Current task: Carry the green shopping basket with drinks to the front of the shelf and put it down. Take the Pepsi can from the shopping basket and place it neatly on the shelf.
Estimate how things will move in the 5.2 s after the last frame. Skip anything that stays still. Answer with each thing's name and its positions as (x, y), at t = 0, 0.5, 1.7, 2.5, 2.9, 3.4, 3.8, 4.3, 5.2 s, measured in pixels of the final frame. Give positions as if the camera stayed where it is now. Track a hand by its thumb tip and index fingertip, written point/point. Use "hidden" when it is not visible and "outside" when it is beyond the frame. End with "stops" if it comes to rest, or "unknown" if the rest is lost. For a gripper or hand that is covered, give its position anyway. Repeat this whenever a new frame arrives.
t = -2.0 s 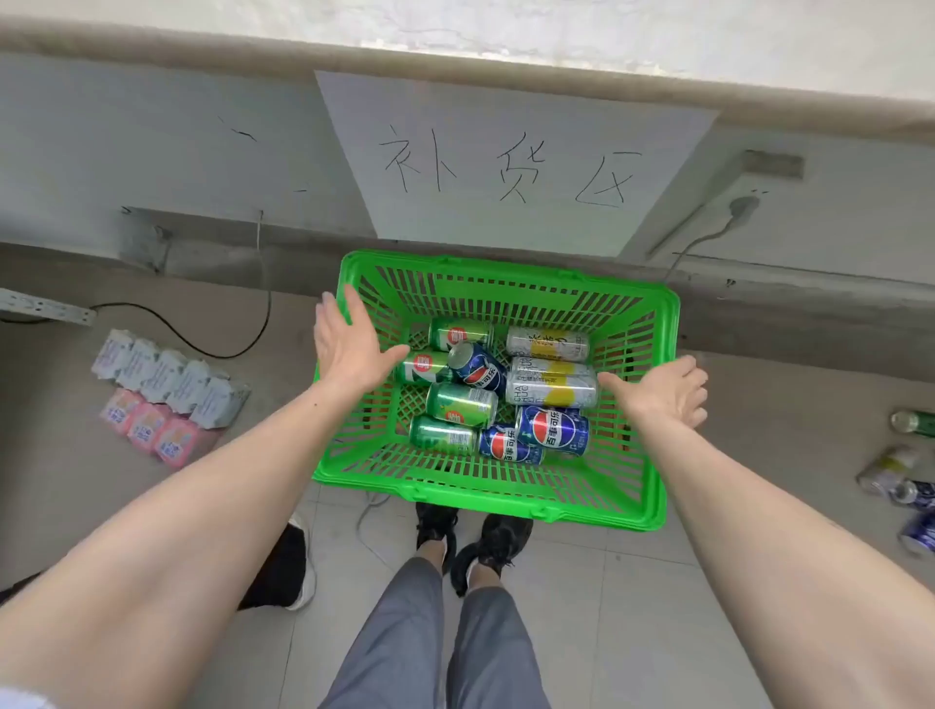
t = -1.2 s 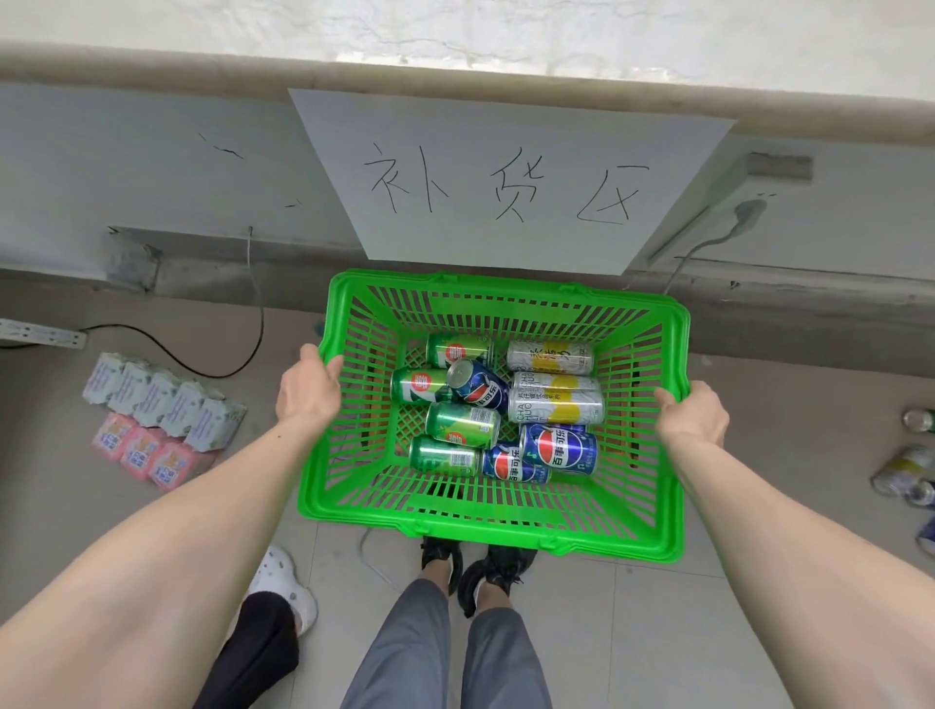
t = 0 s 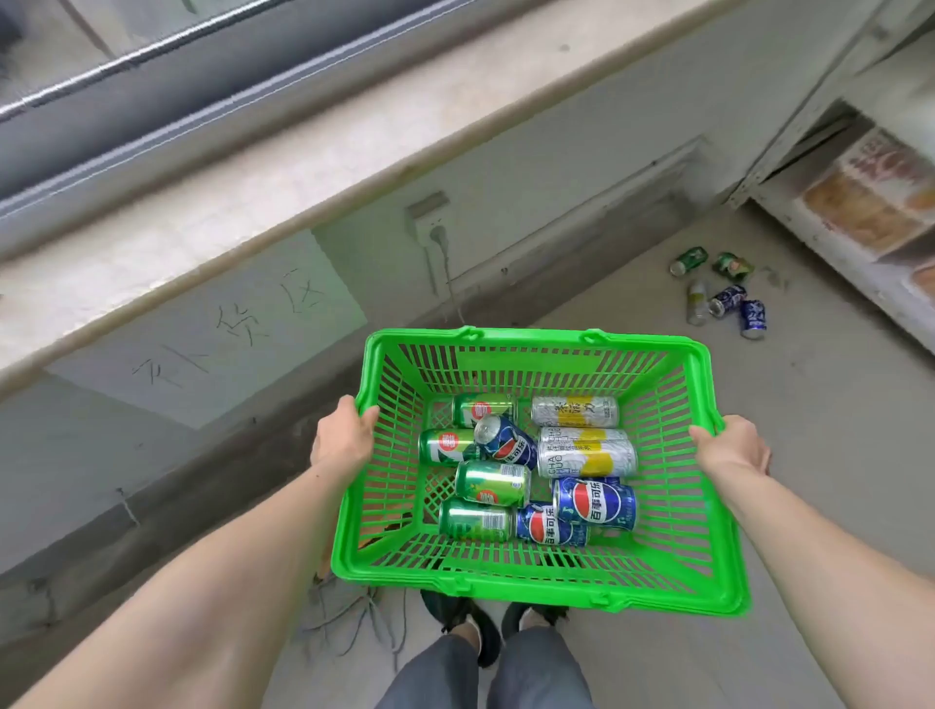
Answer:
green shopping basket: (538, 468) (668, 465) outside (933, 384) (887, 389) (889, 378) (890, 377) (890, 370) (874, 370)
blue Pepsi can: (595, 501) (752, 522) outside outside outside (925, 407) (924, 406) (923, 406) (915, 409)
blue Pepsi can: (505, 441) (667, 429) outside outside (905, 361) (897, 359) stops
blue Pepsi can: (551, 525) (685, 527) outside outside (892, 409) (883, 400) stops
green 7-Up can: (492, 484) (630, 464) (910, 380) (911, 365) (868, 373) stops
left hand: (373, 406)/(354, 419) (576, 342)/(550, 350) outside/(919, 235) outside/(923, 254) (888, 284)/(870, 285) (884, 286)/(873, 285) (882, 285)/(869, 284) outside/(927, 286) (919, 368)/(894, 365)
right hand: (693, 428)/(714, 431) (912, 484)/(920, 497) outside outside outside outside outside outside (902, 414)/(925, 407)

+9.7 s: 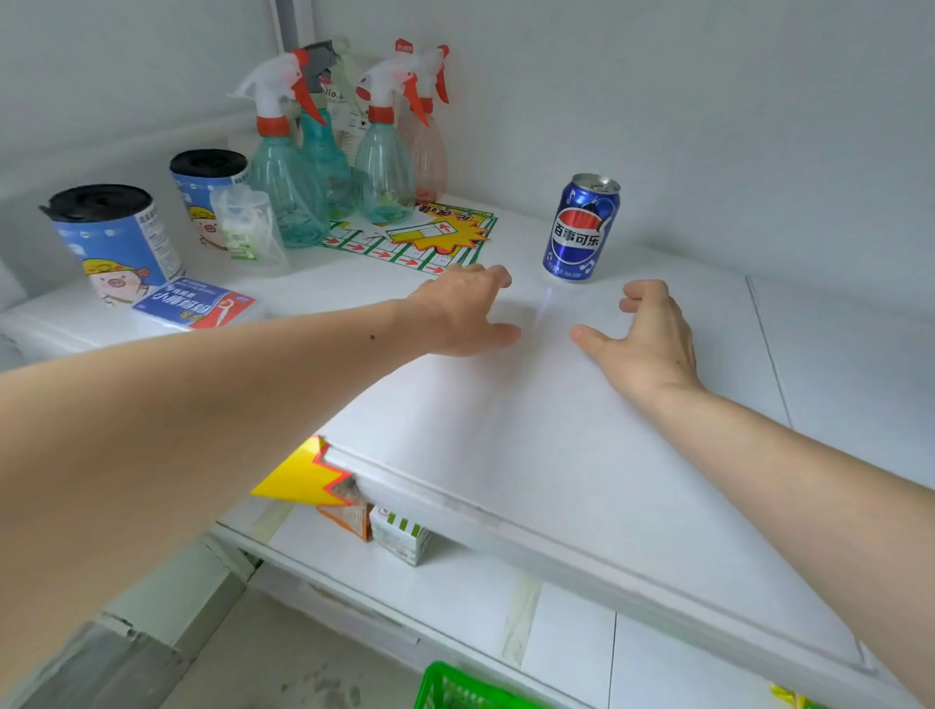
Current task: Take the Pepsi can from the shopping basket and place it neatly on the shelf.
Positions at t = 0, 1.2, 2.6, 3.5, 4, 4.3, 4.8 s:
blue Pepsi can: outside outside outside outside outside outside (568, 331)
left hand: (519, 328)/(505, 277) outside outside outside outside outside/(443, 625) (460, 387)/(454, 329)
right hand: (574, 326)/(626, 291) outside outside outside outside outside (536, 301)/(580, 287)

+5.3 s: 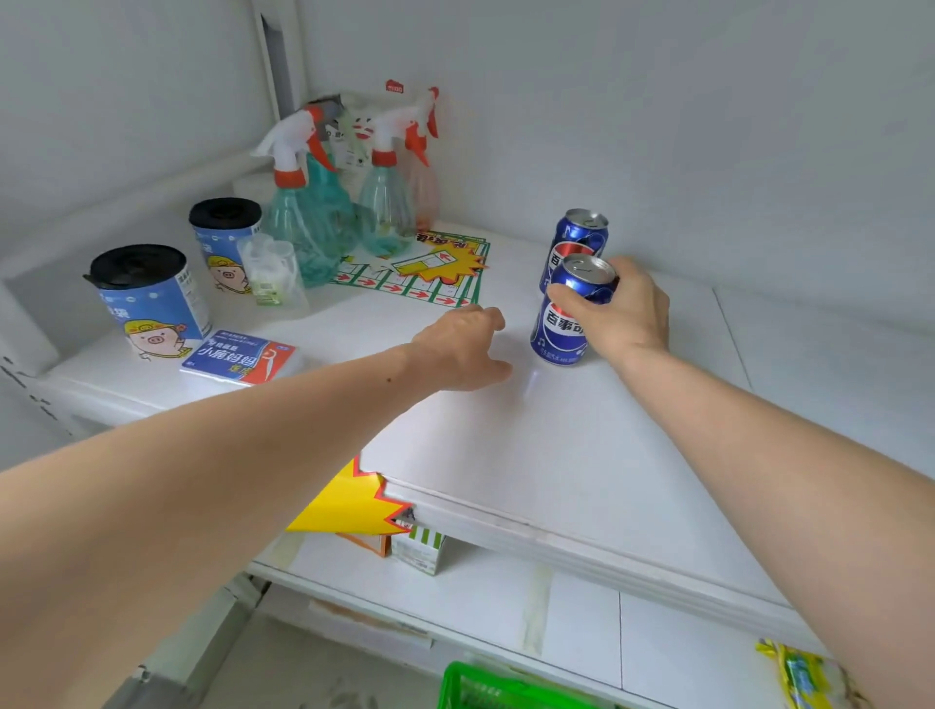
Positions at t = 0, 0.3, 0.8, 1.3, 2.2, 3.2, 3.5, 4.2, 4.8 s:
blue Pepsi can: (573, 308) (572, 306) (568, 296) (561, 285) stops
left hand: (511, 362)/(501, 316) (518, 358)/(507, 314) (516, 354)/(506, 318) (526, 371)/(518, 334) outside/(602, 655) outside outside outside outside
right hand: (552, 287)/(587, 275) (532, 343)/(577, 306) (530, 324)/(575, 294) (566, 355)/(621, 325) outside/(738, 681) outside outside outside outside

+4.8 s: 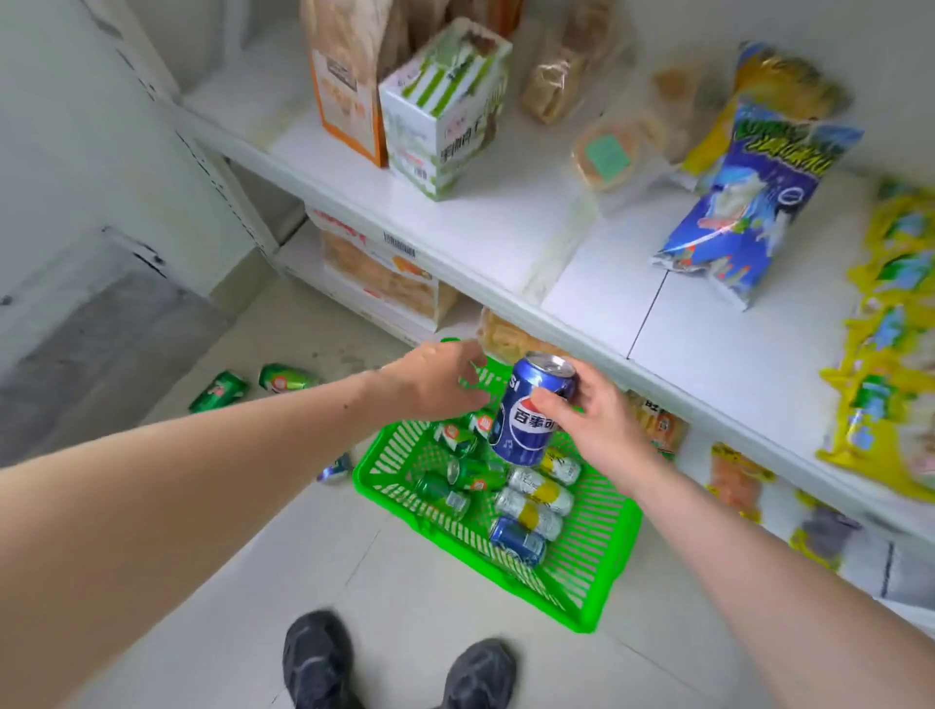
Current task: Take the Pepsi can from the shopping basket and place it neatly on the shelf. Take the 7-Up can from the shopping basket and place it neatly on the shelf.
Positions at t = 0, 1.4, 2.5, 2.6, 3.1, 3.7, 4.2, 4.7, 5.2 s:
blue Pepsi can: (532, 409) hidden outside outside outside outside stops

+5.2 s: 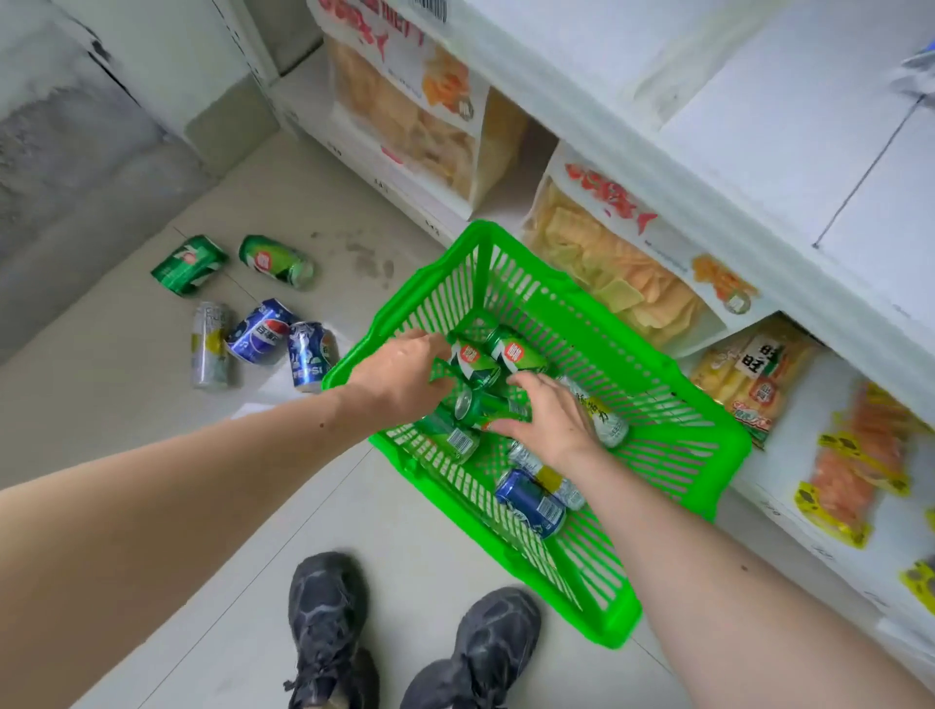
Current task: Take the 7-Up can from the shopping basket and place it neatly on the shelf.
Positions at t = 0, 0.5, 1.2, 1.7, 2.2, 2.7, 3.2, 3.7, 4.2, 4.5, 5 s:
green 7-Up can: (486, 408) (482, 410) (528, 332) hidden hidden hidden hidden hidden hidden hidden hidden
left hand: (448, 381)/(447, 354) (451, 399)/(447, 378) (460, 335)/(462, 293) unknown
right hand: (491, 421)/(510, 376) (481, 439)/(496, 393) (509, 354)/(527, 324) unknown

